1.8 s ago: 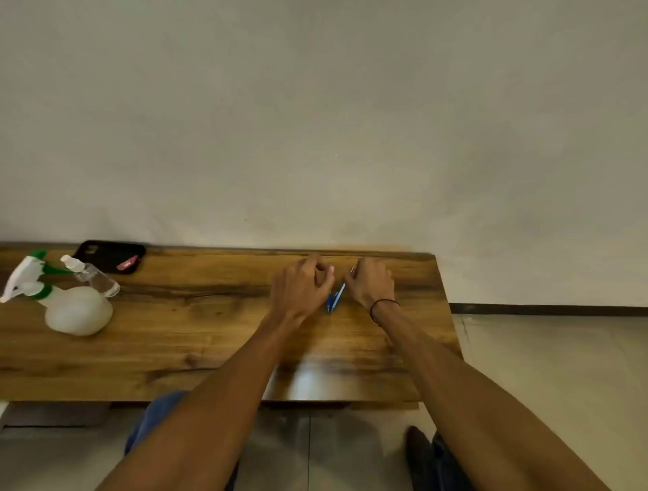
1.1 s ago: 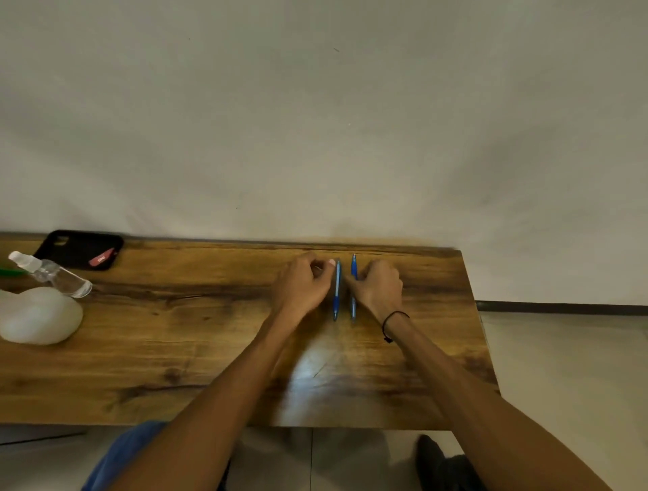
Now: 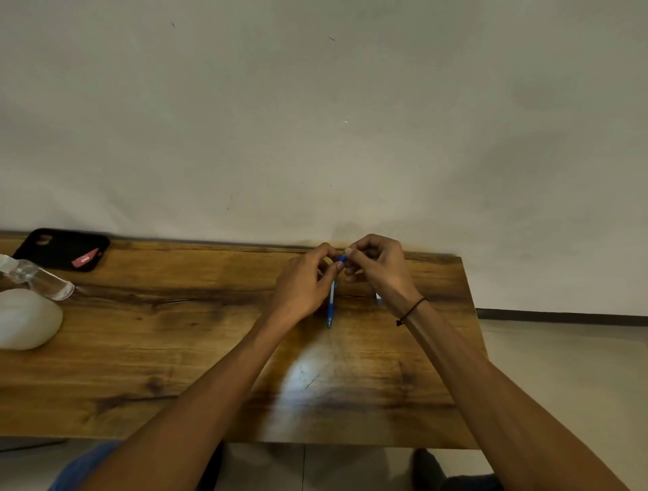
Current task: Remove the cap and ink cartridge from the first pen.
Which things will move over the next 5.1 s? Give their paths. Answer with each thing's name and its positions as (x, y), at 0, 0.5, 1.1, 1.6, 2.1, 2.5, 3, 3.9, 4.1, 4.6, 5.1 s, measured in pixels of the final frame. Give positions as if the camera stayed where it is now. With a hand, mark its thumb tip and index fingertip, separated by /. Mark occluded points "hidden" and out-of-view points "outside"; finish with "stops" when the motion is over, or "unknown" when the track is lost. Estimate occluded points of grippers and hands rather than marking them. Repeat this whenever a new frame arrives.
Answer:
blue mechanical pencil: (333, 269) (332, 269) (325, 240) (311, 247) (326, 260) (326, 261) (322, 260) (315, 263) (315, 266) (324, 268) (321, 271)
small translucent pencil end cap: hidden hidden hidden (310, 212) (345, 245) (348, 246) (349, 248) hidden hidden hidden hidden
left hand: (342, 261)/(339, 255) (339, 261)/(338, 249) (320, 239)/(310, 229) (313, 232)/(322, 225) (335, 253)/(339, 241) (336, 255)/(342, 234) (329, 256)/(336, 232) (327, 258)/(333, 239) (328, 259)/(333, 242) (337, 263)/(344, 245) (329, 264)/(335, 249)
right hand: (348, 252)/(349, 255) (356, 249)/(353, 253) (357, 246)/(355, 251) (342, 260)/(340, 258) (349, 244)/(346, 242) (350, 244)/(349, 247) (356, 245)/(355, 248) (344, 287)/(351, 278) (357, 263)/(355, 256) (351, 253)/(349, 255) (355, 274)/(357, 278)

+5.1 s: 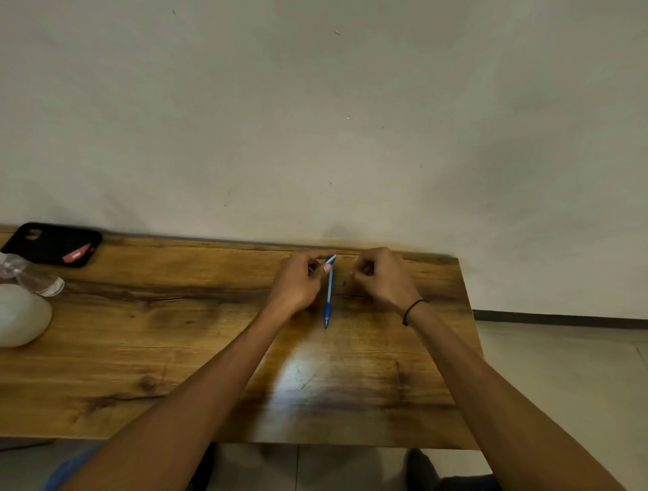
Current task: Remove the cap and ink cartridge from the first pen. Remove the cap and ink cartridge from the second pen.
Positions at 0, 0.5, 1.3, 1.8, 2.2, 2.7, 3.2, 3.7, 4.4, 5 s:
blue mechanical pencil: (319, 269) (311, 279) (312, 284) (308, 300) stops
clear lead refill case with white label: hidden hidden (374, 280) (356, 271) (353, 269) (356, 268) (362, 263) (361, 263) (330, 254) (327, 255)
small blue refill case cap: hidden hidden (369, 272) (347, 261) (342, 257) (337, 252) (338, 277) (340, 300) stops
left hand: (327, 263)/(333, 248) (320, 270)/(316, 263) (322, 271)/(313, 265) (345, 256)/(344, 256) (338, 251)/(340, 255) (329, 247)/(330, 252) (342, 296)/(338, 302) (330, 260)/(335, 272) (249, 225)/(330, 202) (247, 225)/(332, 198)
right hand: (352, 273)/(355, 277) (346, 285)/(358, 282) (371, 281)/(382, 278) (348, 267)/(357, 266) (345, 266)/(356, 264) (347, 265)/(358, 263) (359, 263)/(364, 260) (356, 263)/(362, 259) (328, 262)/(326, 252) (330, 262)/(327, 252)

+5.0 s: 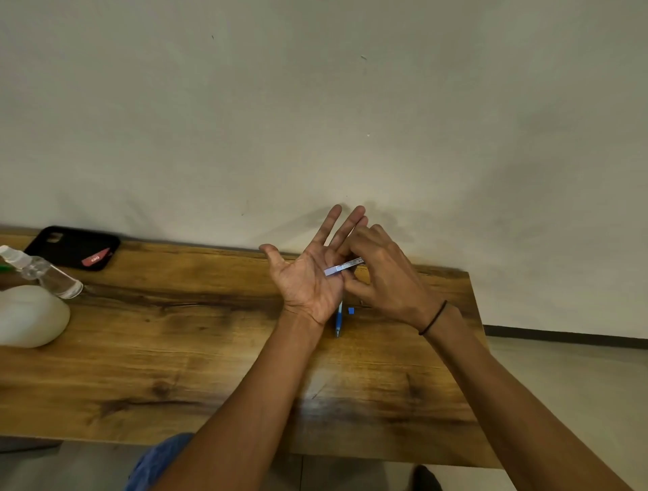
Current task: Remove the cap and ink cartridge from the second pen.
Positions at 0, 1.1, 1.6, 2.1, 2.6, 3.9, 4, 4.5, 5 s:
clear lead refill case with white label: (344, 266) (348, 264) (362, 255) (374, 242) (375, 239) (379, 238) (380, 238) (387, 240) (385, 245)
thin pencil lead: hidden hidden hidden hidden (350, 240) (351, 234) (351, 233) (346, 231) (337, 229)
left hand: (266, 235)/(348, 210) (270, 234)/(351, 211) (324, 250)/(338, 242) (344, 246)/(339, 234) (344, 238)/(344, 228) (342, 232)/(344, 228) (339, 231)/(341, 228) (324, 224)/(329, 223) (316, 225)/(320, 225)
right hand: (345, 273)/(343, 263) (346, 269)/(341, 261) (358, 259)/(352, 251) (370, 244)/(366, 236) (372, 241)/(368, 233) (376, 240)/(372, 232) (377, 240)/(373, 232) (383, 243)/(380, 235) (385, 252)/(389, 243)

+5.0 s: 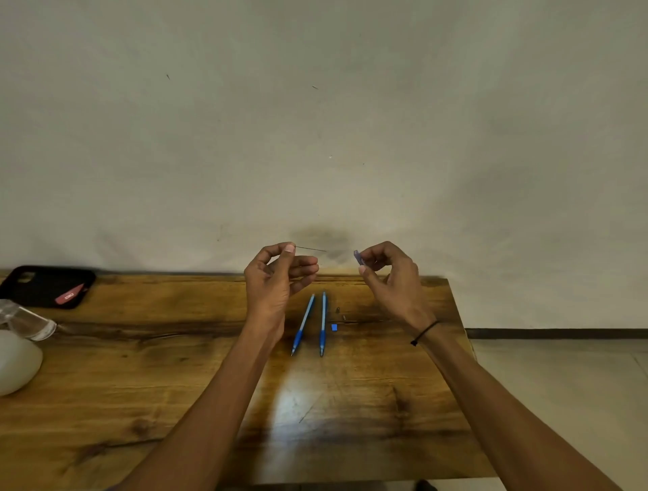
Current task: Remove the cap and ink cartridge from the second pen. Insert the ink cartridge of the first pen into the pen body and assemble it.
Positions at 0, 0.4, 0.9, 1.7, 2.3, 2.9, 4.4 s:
blue mechanical pencil: (303, 323) (303, 323) (303, 323) (303, 323) (303, 323) (304, 315) (326, 285)
clear lead refill case with white label: (360, 260) (359, 276) (352, 298) (356, 307) stops
thin pencil lead: (311, 248) (321, 257) (326, 262) (337, 287) (333, 277) (332, 276) (334, 246)
left hand: (290, 246)/(294, 245) (301, 253)/(305, 252) (307, 256)/(310, 256) (322, 272)/(325, 272) (321, 271)/(322, 268) (310, 309)/(300, 308) (332, 280)/(325, 271)
right hand: (361, 267)/(364, 258) (355, 276)/(362, 275) (348, 291)/(360, 299) (344, 273)/(342, 274) (339, 281)/(340, 282) (341, 279)/(343, 280) (335, 245)/(337, 246)

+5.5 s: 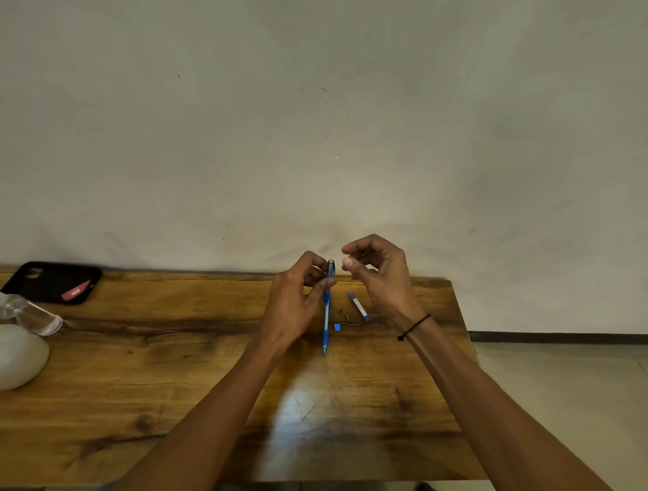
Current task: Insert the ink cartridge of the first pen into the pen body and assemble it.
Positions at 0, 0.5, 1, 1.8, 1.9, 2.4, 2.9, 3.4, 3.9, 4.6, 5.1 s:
blue mechanical pencil: (329, 282) (329, 285) (328, 286) (330, 291) (329, 291) (328, 291) (328, 290) (324, 292) (322, 290) (313, 286) (320, 283)
small translucent pencil end cap: (340, 311) (340, 311) (340, 311) (340, 311) (340, 311) (340, 311) (340, 311) (340, 311) hidden hidden (334, 259)
tiny dark pencil eraser plug: (347, 318) hidden hidden (341, 268) (339, 270) (340, 271) (341, 274) (343, 280) hidden hidden hidden
left hand: (332, 278)/(325, 267) (332, 280)/(326, 270) (332, 281)/(326, 270) (338, 286)/(333, 276) (338, 287)/(332, 276) (337, 288)/(331, 277) (336, 289)/(332, 277) (324, 291)/(328, 279) (325, 286)/(325, 275) stops
right hand: (347, 261)/(347, 252) (356, 311)/(351, 310) (347, 315)/(348, 314) (345, 266)/(345, 256) (343, 267)/(346, 253) (343, 268)/(347, 255) (343, 272)/(352, 262) (346, 279)/(352, 268) (344, 284)/(347, 258) (340, 308)/(337, 308) (339, 256)/(341, 250)

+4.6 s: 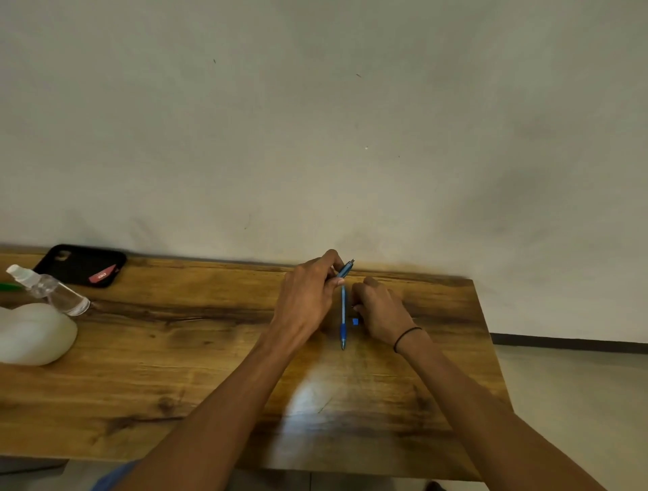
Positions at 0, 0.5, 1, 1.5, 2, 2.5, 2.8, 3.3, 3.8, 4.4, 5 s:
blue mechanical pencil: (336, 278) (343, 276) (343, 278) (347, 271) (357, 248) (434, 207) (445, 195) (434, 195) (429, 195) stops
small translucent pencil end cap: hidden (357, 253) (354, 260) (360, 252) (369, 216) hidden hidden hidden hidden hidden hidden
left hand: (343, 276)/(340, 267) (347, 275)/(345, 265) (347, 275)/(344, 265) (351, 268)/(350, 257) (356, 244)/(355, 234) (325, 216)/(335, 218) (326, 213)/(335, 215) (334, 216)/(342, 218) stops
right hand: (359, 303)/(355, 302) (362, 250)/(364, 243) (359, 258)/(358, 252) (362, 251)/(361, 247) (372, 215)/(365, 218) (468, 151)/(452, 188) (483, 143)/(470, 178) (464, 134)/(452, 172) (455, 131)/(442, 169) (448, 137)/(437, 170) (454, 138)/(444, 171)

